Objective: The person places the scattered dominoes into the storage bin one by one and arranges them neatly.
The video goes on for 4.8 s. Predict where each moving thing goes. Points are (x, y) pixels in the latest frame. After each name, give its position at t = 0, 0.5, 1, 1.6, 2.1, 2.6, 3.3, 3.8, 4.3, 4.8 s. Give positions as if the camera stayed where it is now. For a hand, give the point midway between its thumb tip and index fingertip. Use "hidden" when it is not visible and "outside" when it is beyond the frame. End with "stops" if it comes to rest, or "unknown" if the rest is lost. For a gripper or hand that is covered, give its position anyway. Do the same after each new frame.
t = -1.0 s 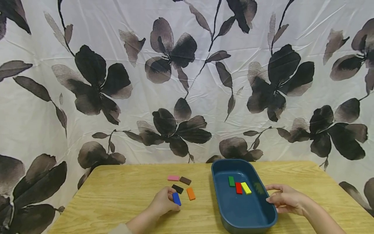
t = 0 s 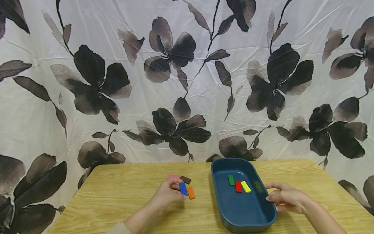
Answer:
blue domino: (183, 189) (190, 187) (198, 184) (210, 178) (218, 173) (221, 167) (227, 167) (232, 170) (233, 171) (236, 175)
left hand: (179, 188) (187, 187) (195, 183) (206, 178) (214, 172) (216, 167) (223, 167) (227, 168) (228, 169) (231, 172)

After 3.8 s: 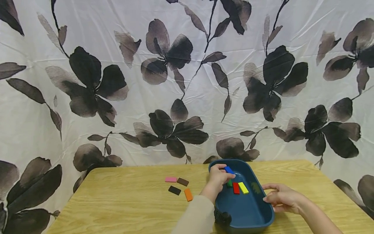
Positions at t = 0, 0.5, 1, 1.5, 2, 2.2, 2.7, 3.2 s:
blue domino: (230, 171) (231, 172) (234, 176) (236, 176) (238, 178) stops
left hand: (224, 169) (226, 170) (229, 173) (230, 174) (230, 175) (230, 175) (226, 164) (209, 157)

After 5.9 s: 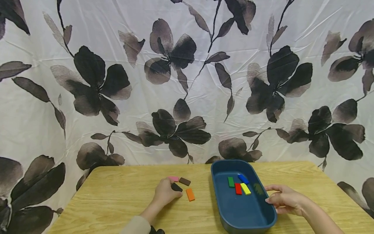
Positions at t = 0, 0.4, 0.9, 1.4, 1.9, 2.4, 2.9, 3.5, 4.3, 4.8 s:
black domino: (176, 187) (176, 184) (179, 181) (182, 179) (184, 179) (197, 172) (212, 163) (225, 161) (231, 166) (233, 171)
left hand: (174, 188) (173, 184) (175, 180) (178, 179) (182, 179) (194, 170) (208, 162) (220, 161) (226, 165) (228, 169)

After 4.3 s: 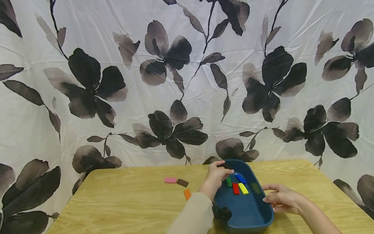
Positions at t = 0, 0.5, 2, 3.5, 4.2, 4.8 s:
black domino: (228, 166) (231, 171) (234, 180) stops
orange domino: (187, 194) (187, 194) (187, 194) (188, 195) (188, 189) (191, 182)
left hand: (223, 165) (225, 169) (205, 162) (184, 196) (184, 188) (187, 181)

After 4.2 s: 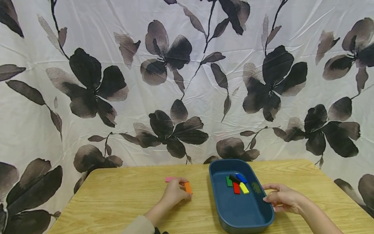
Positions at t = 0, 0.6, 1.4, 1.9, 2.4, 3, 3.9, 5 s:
orange domino: (188, 189) (192, 181) (196, 179) (200, 175) (206, 173) (212, 172) (218, 166) (225, 169)
left hand: (185, 187) (188, 180) (192, 178) (196, 174) (201, 172) (207, 171) (213, 166) (220, 169)

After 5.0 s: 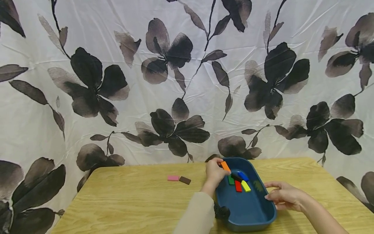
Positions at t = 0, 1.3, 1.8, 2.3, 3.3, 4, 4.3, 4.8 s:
orange domino: (226, 168) (233, 182) (234, 185) (232, 191) stops
left hand: (221, 167) (228, 182) (229, 185) (227, 185) (212, 165) (192, 166) (185, 169) (173, 171)

